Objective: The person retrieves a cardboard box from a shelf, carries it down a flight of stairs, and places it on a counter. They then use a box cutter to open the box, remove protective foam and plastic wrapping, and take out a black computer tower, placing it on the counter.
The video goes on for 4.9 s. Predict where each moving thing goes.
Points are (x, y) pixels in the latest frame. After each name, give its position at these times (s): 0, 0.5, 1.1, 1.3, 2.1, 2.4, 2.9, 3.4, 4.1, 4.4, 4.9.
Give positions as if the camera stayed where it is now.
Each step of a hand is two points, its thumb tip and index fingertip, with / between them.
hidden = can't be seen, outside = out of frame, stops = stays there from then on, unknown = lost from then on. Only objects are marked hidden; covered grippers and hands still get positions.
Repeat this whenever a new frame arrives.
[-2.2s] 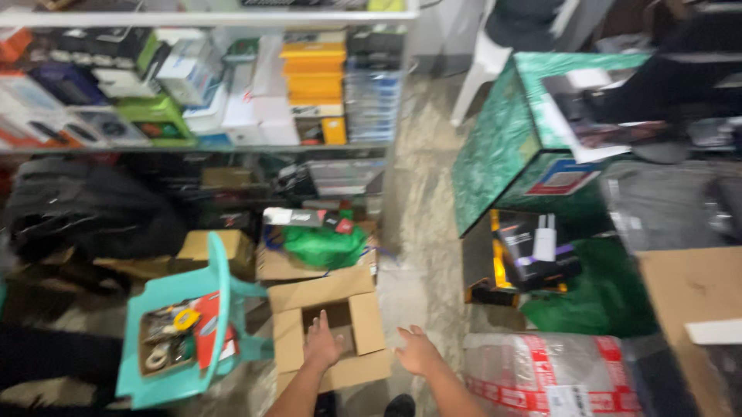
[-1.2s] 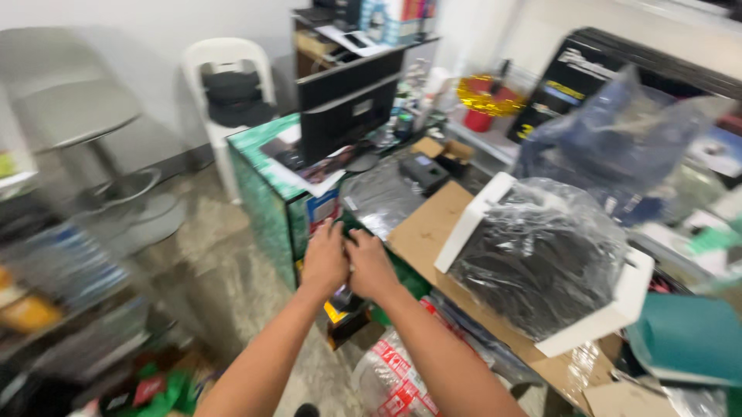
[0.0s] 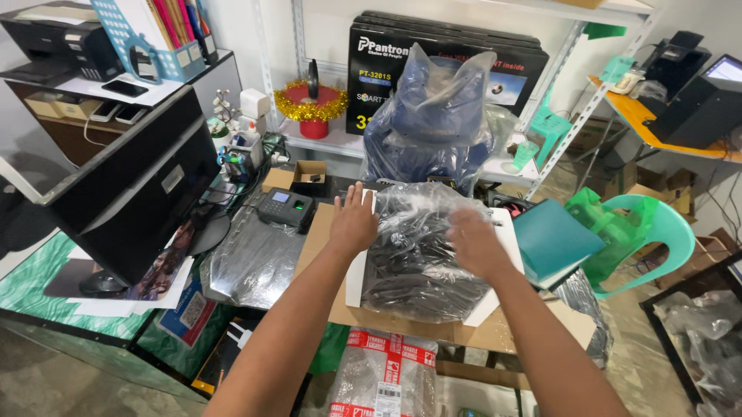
black computer tower: (423, 255) (423, 255) (423, 255) (423, 255) (432, 258) (432, 257) (434, 255) (436, 260) (430, 257) (411, 261) (409, 260)
white foam end cap: (358, 257) (358, 257) (358, 257) (358, 257) (361, 250) (361, 248) (361, 249) (361, 249) (329, 218) (324, 215) (281, 248)
left hand: (375, 217)/(368, 190) (362, 200)/(355, 175) (372, 220)/(366, 194) (380, 222)/(374, 195) (369, 232)/(351, 214) (374, 232)/(356, 230) (371, 225)/(367, 238) (366, 232)/(365, 243) (335, 203)/(329, 213) (339, 214)/(313, 205) (259, 251)/(250, 253)
right hand: (450, 232)/(451, 217) (465, 195)/(467, 189) (413, 252)/(427, 238) (406, 274)/(427, 288) (396, 261)/(407, 261) (394, 268)/(403, 257) (402, 262)/(407, 252) (398, 275)/(405, 261) (396, 261)/(407, 252) (371, 267)/(379, 258) (375, 269)/(385, 260)

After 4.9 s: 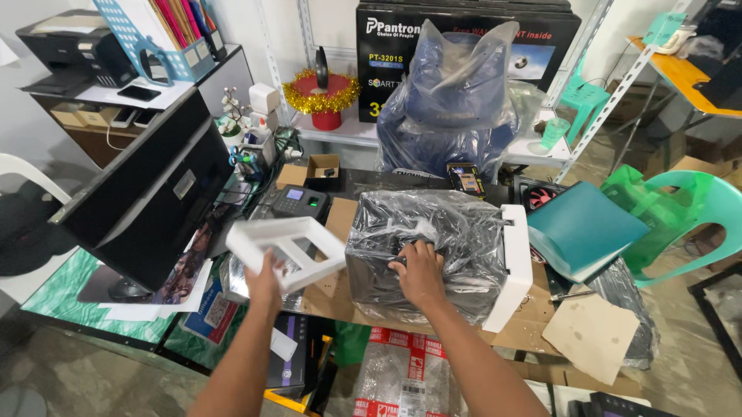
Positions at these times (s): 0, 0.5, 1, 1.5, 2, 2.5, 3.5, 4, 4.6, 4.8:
white foam end cap: (288, 253) (326, 284) stops
white foam end cap: (515, 266) (512, 269) (516, 271) (566, 317) (576, 284) (289, 254) (288, 272) stops
clear plastic bag: (427, 253) (427, 253) (427, 253) (427, 253) (427, 253) (427, 253) (407, 260) (419, 255) (412, 249) (404, 245)
left hand: (272, 250)/(265, 251) (357, 268)/(343, 253) (445, 284)/(443, 267) (444, 276)/(440, 264) (443, 275)/(439, 253) (260, 280)/(254, 277) (292, 255)/(285, 255) (362, 198)/(348, 184) (346, 211)/(341, 213) (322, 221)/(318, 228)
right hand: (391, 265)/(401, 256) (496, 227)/(519, 217) (499, 244)/(505, 255) (564, 269)/(586, 275) (645, 222)/(610, 228) (485, 248)/(506, 238) (500, 239)/(515, 235) (482, 204)/(488, 200) (395, 197)/(394, 195) (449, 193)/(450, 195)

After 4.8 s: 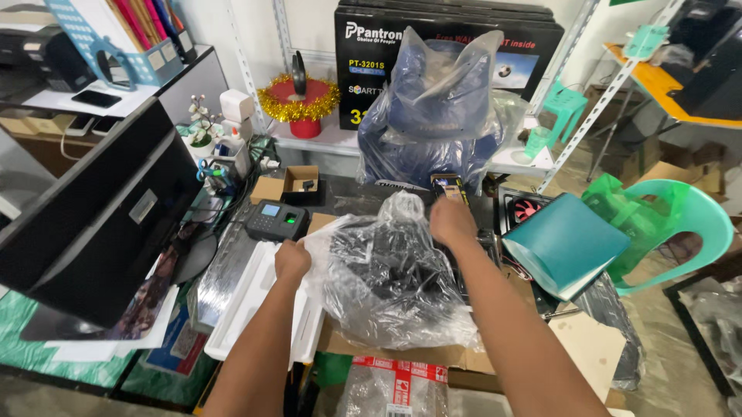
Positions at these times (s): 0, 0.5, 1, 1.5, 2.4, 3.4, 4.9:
black computer tower: (415, 276) (415, 276) (415, 276) (430, 271) (421, 268) (441, 248) (449, 259)
clear plastic bag: (385, 278) (375, 276) (355, 283) (342, 279) (345, 304) (378, 305) (298, 219)
left hand: (300, 238)/(295, 245) (361, 219)/(350, 220) (319, 252)/(315, 253) (348, 235)/(343, 227) (328, 260)/(334, 254) (347, 274)/(355, 281) (242, 128)/(250, 129)
right hand: (433, 209)/(434, 210) (396, 218)/(395, 211) (376, 270)/(376, 279) (376, 266)/(392, 282) (339, 267)/(386, 264) (390, 228)/(429, 233) (528, 241)/(503, 240)

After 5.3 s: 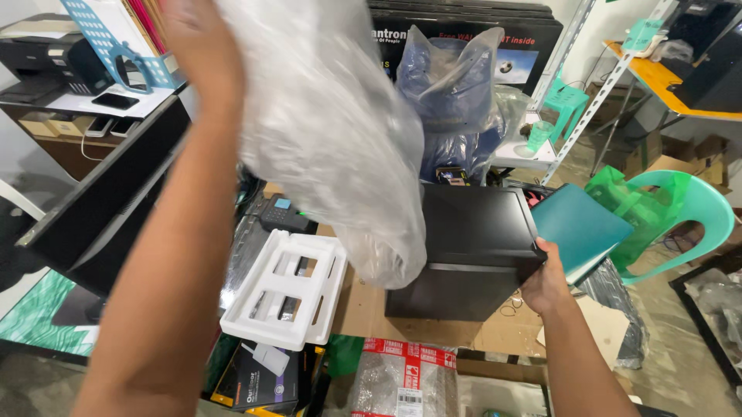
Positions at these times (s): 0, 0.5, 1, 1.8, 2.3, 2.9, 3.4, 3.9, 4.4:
white foam end cap: (325, 303) (325, 303) (325, 303) (325, 303) (325, 303) (325, 303) (325, 303) (282, 271) (294, 273)
white foam end cap: (282, 287) (282, 287) (282, 287) (282, 287) (282, 287) (282, 287) (282, 287) (277, 282) (296, 282)
clear plastic bag: (336, 133) (356, 217) (319, 234) (282, 265) (270, 267) (273, 279) (284, 282) (297, 276) (314, 284)
left hand: outside/(210, 12) (298, 202)/(292, 184) (308, 262)/(314, 229) (316, 294)/(287, 272) (314, 308)/(305, 285) (283, 308)/(268, 263) (279, 295)/(290, 298) (258, 300)/(244, 290) (284, 307)/(288, 312)
right hand: (539, 240)/(514, 237) (437, 262)/(474, 222) (322, 247)/(328, 230) (351, 243)/(347, 237) (348, 262)/(348, 255) (312, 286)/(315, 254) (305, 308)/(292, 272) (317, 295)/(320, 292) (306, 349)/(303, 309)

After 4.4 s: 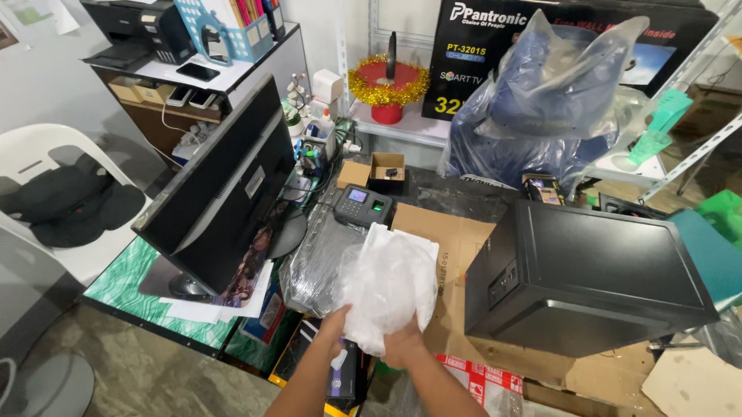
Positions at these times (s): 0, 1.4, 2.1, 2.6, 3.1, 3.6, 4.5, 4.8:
white foam end cap: (400, 290) (297, 342) outside outside outside outside outside outside
white foam end cap: (388, 292) (289, 341) outside outside outside outside outside outside
clear plastic bag: (385, 285) (306, 310) outside outside outside outside outside outside
left hand: (351, 304)/(352, 308) (260, 395)/(273, 364) outside outside outside outside outside outside
right hand: (378, 355)/(376, 311) (330, 389)/(310, 359) outside outside outside outside outside outside

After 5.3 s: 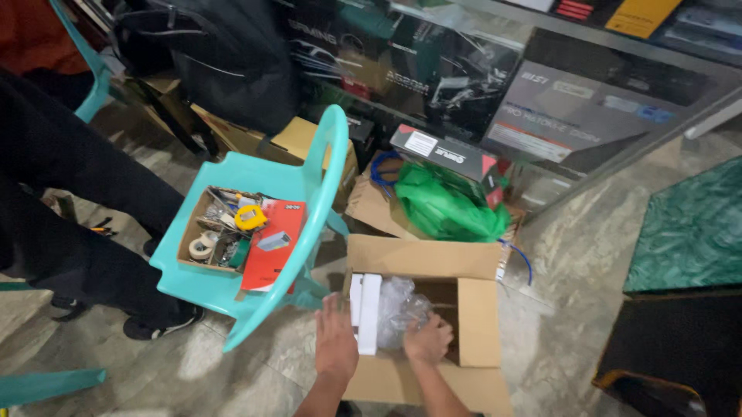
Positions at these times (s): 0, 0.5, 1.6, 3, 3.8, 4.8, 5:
clear plastic bag: (402, 310) (417, 317) hidden hidden hidden hidden hidden
open brown cardboard box: (423, 322) (430, 327) (456, 351) hidden hidden hidden hidden
left hand: (347, 335)/(344, 306) (393, 333)/(400, 303) (517, 228)/(540, 158) unknown
right hand: (407, 313)/(431, 307) (464, 358)/(496, 311) (533, 222)/(547, 179) unknown

